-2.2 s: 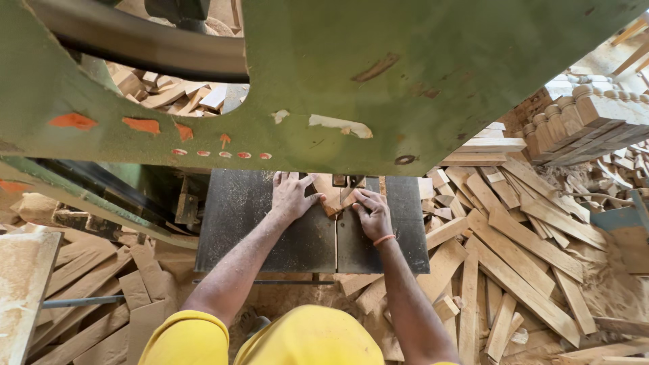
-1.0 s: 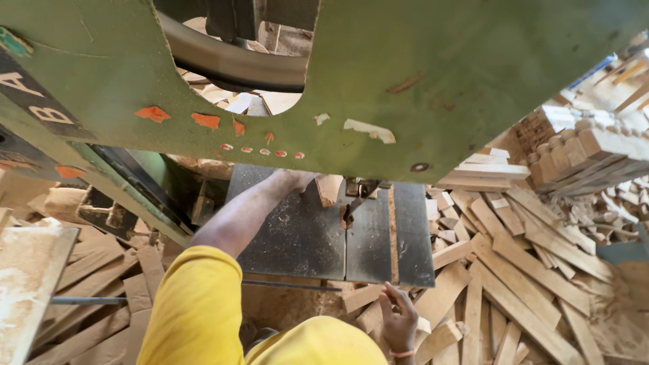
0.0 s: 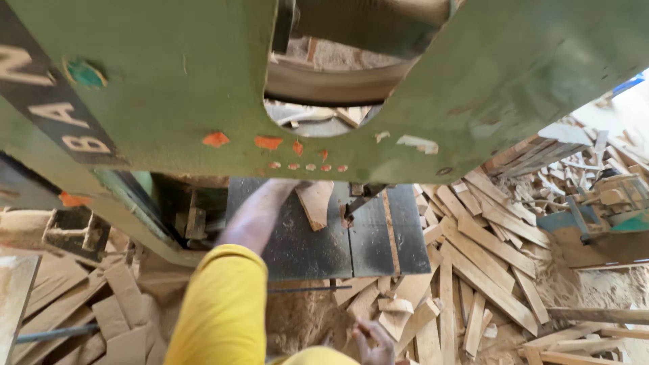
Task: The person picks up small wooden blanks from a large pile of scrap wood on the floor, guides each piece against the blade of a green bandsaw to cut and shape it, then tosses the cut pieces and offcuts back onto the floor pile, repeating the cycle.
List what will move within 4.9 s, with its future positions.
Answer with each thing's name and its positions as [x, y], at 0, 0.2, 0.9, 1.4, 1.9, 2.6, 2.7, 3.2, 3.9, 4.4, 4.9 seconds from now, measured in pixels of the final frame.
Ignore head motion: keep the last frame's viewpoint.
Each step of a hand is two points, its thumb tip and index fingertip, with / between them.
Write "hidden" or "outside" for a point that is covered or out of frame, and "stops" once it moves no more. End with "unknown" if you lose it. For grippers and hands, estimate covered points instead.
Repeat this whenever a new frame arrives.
light wooden blank with a curved, tapered end: [314, 200] [290, 217] [304, 266] [343, 280] [338, 274] [338, 269] [338, 269] [336, 271] [335, 266] stops
left hand: [316, 165]/[314, 153] [298, 207]/[292, 187] [286, 305]/[282, 254] [337, 302]/[322, 273] [328, 278]/[317, 254] [328, 274]/[317, 252] [329, 273]/[318, 251] [328, 276]/[318, 254] [327, 270]/[316, 248] stops
right hand: [355, 327]/[358, 315] [350, 319]/[355, 306] [348, 281]/[359, 268] [350, 308]/[358, 283] [349, 294]/[357, 273] [350, 291]/[356, 271] [350, 290]/[356, 270] [347, 293]/[355, 273] [347, 288]/[354, 269] [346, 288]/[353, 271] [347, 282]/[352, 267]

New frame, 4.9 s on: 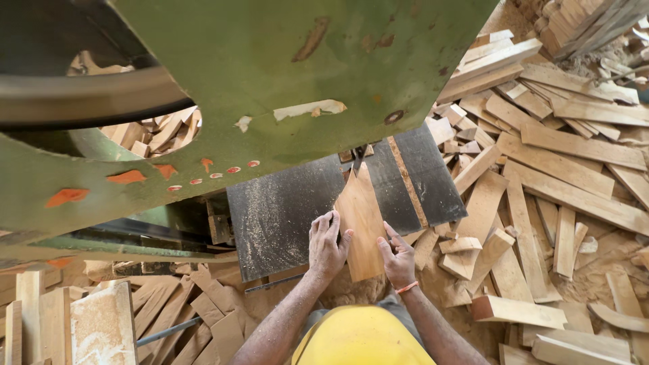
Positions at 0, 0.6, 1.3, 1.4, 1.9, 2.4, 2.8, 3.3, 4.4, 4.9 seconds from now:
light wooden blank with a curved, tapered end: [361, 225] [363, 219] [357, 217] [355, 217] [354, 214] [352, 209] [350, 204] [348, 199] [344, 189] [344, 190]
left hand: [350, 232]/[334, 212] [372, 268]/[345, 223] [356, 271]/[344, 228] [355, 271]/[344, 227] [354, 266]/[342, 223] [349, 259]/[339, 217] [349, 256]/[337, 212] [349, 250]/[336, 207] [348, 239]/[332, 196] [350, 236]/[332, 197]
right hand: [380, 240]/[383, 223] [387, 259]/[399, 230] [377, 265]/[383, 232] [376, 263]/[383, 231] [373, 260]/[379, 228] [370, 254]/[378, 222] [368, 248]/[376, 218] [365, 242]/[373, 212] [361, 231]/[370, 202] [362, 230]/[370, 202]

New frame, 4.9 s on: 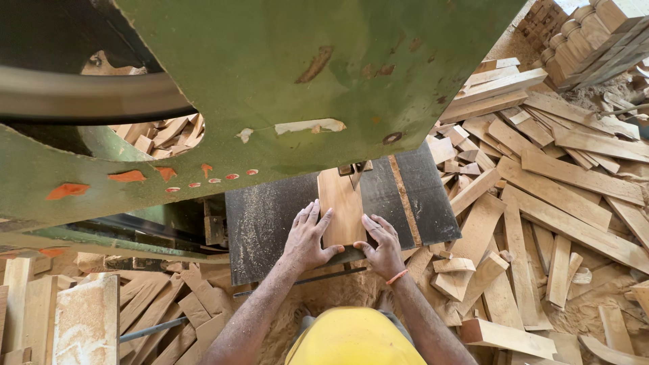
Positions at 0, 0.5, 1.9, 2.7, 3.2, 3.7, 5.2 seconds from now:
light wooden blank with a curved, tapered end: [341, 203] [340, 200] [337, 189] [335, 187] [334, 187] [332, 190] [334, 256]
left hand: [343, 249]/[328, 208] [342, 242]/[328, 201] [340, 224]/[325, 197] [343, 217]/[323, 191] [344, 219]/[324, 196] [342, 213]/[319, 191] [343, 307]/[326, 263]
right hand: [355, 244]/[365, 217] [355, 238]/[365, 210] [353, 220]/[361, 209] [355, 211]/[363, 199] [364, 207]/[364, 200] [362, 202]/[364, 200] [344, 298]/[361, 247]

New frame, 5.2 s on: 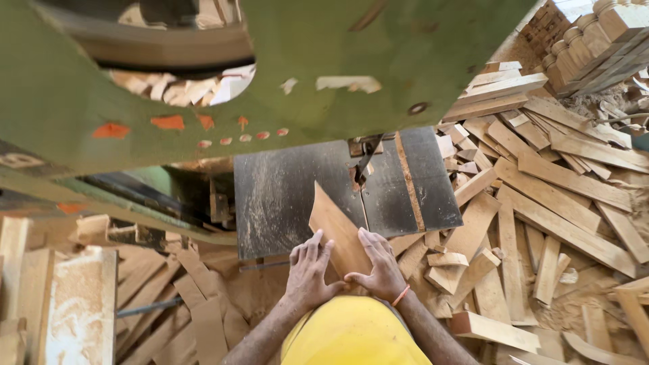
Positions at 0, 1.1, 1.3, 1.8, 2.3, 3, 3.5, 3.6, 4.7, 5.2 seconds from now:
light wooden blank with a curved, tapered end: [338, 237] [379, 208] [377, 206] [377, 204] [377, 201] [375, 197] [374, 193] [374, 194] [376, 183] [374, 179]
left hand: [345, 287]/[330, 244] [372, 259]/[362, 214] [372, 256]/[360, 212] [372, 254]/[359, 212] [373, 248]/[359, 208] [372, 241]/[358, 206] [372, 234]/[358, 203] [372, 233]/[358, 203] [372, 227]/[367, 205] [371, 224]/[365, 202]
right hand: [346, 278]/[364, 230] [365, 258]/[388, 222] [364, 255]/[387, 219] [365, 252]/[386, 217] [365, 249]/[385, 213] [364, 241]/[383, 207] [365, 237]/[382, 202] [366, 236]/[381, 200] [375, 226]/[381, 189] [375, 219]/[378, 184]

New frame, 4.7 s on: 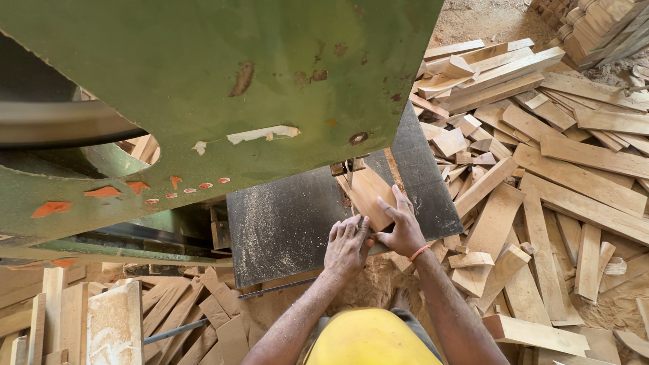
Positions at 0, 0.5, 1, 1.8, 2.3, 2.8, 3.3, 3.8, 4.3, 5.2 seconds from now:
light wooden blank with a curved, tapered end: [371, 194] [369, 190] [369, 188] [369, 189] [371, 177] [371, 175] [371, 173] [370, 172] [370, 169] [368, 148]
left hand: [371, 240]/[364, 217] [370, 237]/[363, 214] [368, 235]/[363, 214] [363, 238]/[362, 217] [367, 223]/[362, 206] [328, 231]/[321, 220] [324, 233]/[314, 222] [325, 233]/[315, 224] [324, 230]/[313, 221] [318, 214]/[302, 210]
right hand: [376, 237]/[377, 199] [375, 230]/[374, 194] [369, 224]/[374, 190] [366, 224]/[374, 193] [368, 209]/[375, 181] [358, 210]/[375, 176] [355, 207]/[374, 173] [351, 203]/[375, 172] [384, 184]/[386, 164] [343, 141]/[346, 110]

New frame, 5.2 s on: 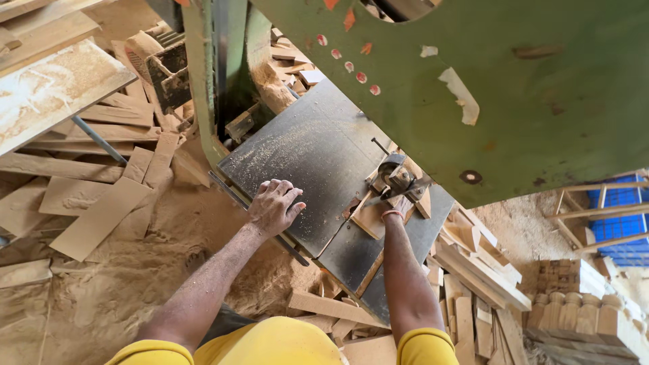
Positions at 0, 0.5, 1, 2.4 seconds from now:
light wooden blank with a curved, tapered end: [377, 211] [389, 198] [375, 226] [367, 218]
right hand: [371, 187]/[395, 174] [389, 165]/[401, 155] [378, 202]/[390, 196] [385, 190]/[399, 183]

